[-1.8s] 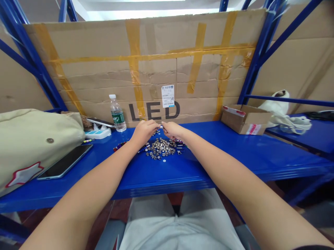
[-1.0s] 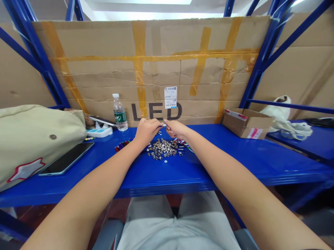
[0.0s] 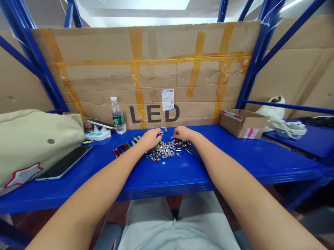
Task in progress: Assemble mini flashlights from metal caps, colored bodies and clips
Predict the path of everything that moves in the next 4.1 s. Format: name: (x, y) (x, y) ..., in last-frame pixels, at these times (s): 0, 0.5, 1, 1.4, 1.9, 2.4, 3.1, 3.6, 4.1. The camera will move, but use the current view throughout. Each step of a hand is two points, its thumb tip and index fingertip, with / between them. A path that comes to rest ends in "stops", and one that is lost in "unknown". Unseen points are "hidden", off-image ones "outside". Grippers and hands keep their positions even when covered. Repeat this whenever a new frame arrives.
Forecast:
blue mini flashlight: (159, 134) (156, 130) (154, 128) (156, 130) (156, 131) (159, 135) (166, 134) hidden hidden
left hand: (162, 135)/(161, 137) (163, 131)/(160, 134) (161, 127)/(159, 132) (162, 129)/(157, 136) (162, 133)/(159, 137) (162, 136)/(161, 137) (147, 133)/(151, 133) (149, 138)/(150, 136) (152, 138)/(153, 137)
right hand: (176, 137)/(175, 139) (163, 128)/(162, 123) (162, 130)/(161, 127) (160, 132)/(162, 134) (161, 131)/(162, 132) (173, 130)/(172, 130) (177, 133)/(176, 136) (170, 147)/(167, 146) (171, 148)/(167, 149)

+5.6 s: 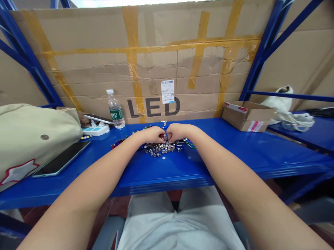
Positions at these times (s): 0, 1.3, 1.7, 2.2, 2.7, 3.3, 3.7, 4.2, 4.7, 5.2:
red flashlight body: (161, 137) (160, 135) (160, 136) (160, 135) (159, 135) (157, 131) (159, 133) (159, 133) hidden hidden
left hand: (164, 143)/(162, 141) (163, 141)/(159, 140) (162, 142)/(158, 140) (162, 141)/(159, 138) (162, 141)/(158, 140) (160, 135)/(157, 136) (162, 136)/(161, 137) (160, 138)/(160, 137) (146, 131)/(141, 134) (106, 137)/(102, 141)
right hand: (172, 143)/(169, 142) (167, 139)/(167, 139) (169, 140)/(167, 140) (171, 141)/(168, 141) (165, 139)/(163, 139) (167, 139)/(165, 138) (167, 140)/(168, 139) (166, 136)/(166, 136) (165, 133)/(167, 135) (164, 132)/(167, 135)

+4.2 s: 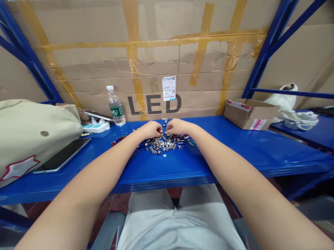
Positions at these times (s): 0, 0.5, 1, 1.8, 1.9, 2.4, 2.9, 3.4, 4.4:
red flashlight body: (159, 131) hidden hidden (146, 142) (145, 142) (160, 120) (190, 122) (197, 130) (195, 135)
left hand: (161, 135)/(161, 134) (147, 128)/(141, 131) (107, 134)/(102, 138) (152, 143)/(147, 139) (153, 144)/(147, 136) (84, 147)/(76, 146) (78, 149)/(79, 147) (55, 151)/(57, 148) (43, 155)/(61, 154)
right hand: (167, 133)/(167, 133) (166, 131)/(168, 132) (165, 130)/(167, 132) (143, 137)/(148, 141) (141, 138)/(145, 142) (164, 121)/(166, 123) (195, 125)/(195, 127) (203, 134)/(203, 134) (201, 138)/(201, 138)

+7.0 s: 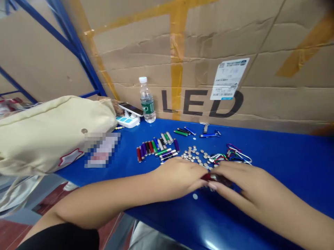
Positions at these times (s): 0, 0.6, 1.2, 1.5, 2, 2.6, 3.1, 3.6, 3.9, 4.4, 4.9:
red flashlight body: (210, 178) (184, 148) (187, 155) (192, 160) (186, 156) (191, 165) (190, 165) (190, 166) (189, 166) (191, 162) (192, 161)
silver button battery: hidden hidden hidden (209, 162) (206, 161) (205, 167) (203, 167) (200, 168) (198, 172) hidden hidden
left hand: (206, 182)/(202, 179) (188, 151)/(192, 145) (191, 157)/(194, 154) (195, 163)/(199, 158) (189, 159)/(185, 153) (191, 168)/(196, 162) (191, 168)/(196, 164) (191, 168)/(197, 164) (190, 167)/(196, 165) (181, 160)/(189, 160) (184, 161)/(193, 157)

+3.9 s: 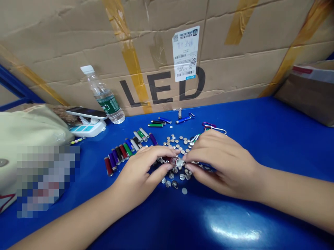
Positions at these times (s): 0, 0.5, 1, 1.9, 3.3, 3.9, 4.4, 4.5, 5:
red flashlight body: (168, 160) (171, 154) (170, 153) (173, 155) (161, 154) (167, 153) (164, 155) (164, 155) (163, 152)
silver button battery: hidden hidden hidden hidden hidden (186, 152) (172, 155) (172, 155) hidden
left hand: (170, 161)/(176, 156) (158, 156)/(169, 153) (161, 156)/(171, 148) (165, 159)/(173, 152) (163, 157)/(166, 152) (164, 158)/(169, 151) (165, 161)/(170, 153) (165, 161)/(170, 153) (163, 157)/(167, 149)
right hand: (189, 165)/(182, 163) (188, 153)/(181, 151) (181, 158)/(180, 159) (181, 151)/(180, 153) (184, 152)/(177, 153) (188, 152)/(185, 152) (177, 158)/(167, 154) (177, 158)/(166, 153) (187, 156)/(185, 153)

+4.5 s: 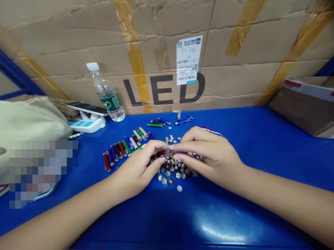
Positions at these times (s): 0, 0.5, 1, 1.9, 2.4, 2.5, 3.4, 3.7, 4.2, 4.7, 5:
red flashlight body: (163, 153) (162, 150) (165, 153) (163, 152) (161, 148) (158, 147) (158, 144) (162, 150) (165, 151) (170, 162) (173, 164)
silver metal end cap: hidden hidden hidden hidden hidden hidden (188, 144) (181, 144) (177, 149) (181, 163) (184, 164)
silver button battery: hidden hidden (181, 157) (173, 150) hidden hidden hidden hidden hidden hidden hidden
left hand: (164, 159)/(169, 151) (162, 155)/(167, 147) (163, 157)/(170, 150) (164, 156)/(169, 149) (162, 153)/(166, 145) (160, 151)/(164, 143) (159, 149)/(162, 141) (163, 153)/(168, 147) (165, 156)/(173, 148) (169, 163)/(180, 160) (166, 167)/(180, 162)
right hand: (176, 155)/(166, 150) (184, 156)/(183, 153) (184, 156)/(181, 158) (179, 150)/(175, 152) (182, 146)/(174, 145) (184, 139)/(178, 137) (191, 144)/(189, 144) (183, 145)/(182, 144) (176, 153)/(180, 148) (183, 165)/(189, 165) (181, 167)/(192, 153)

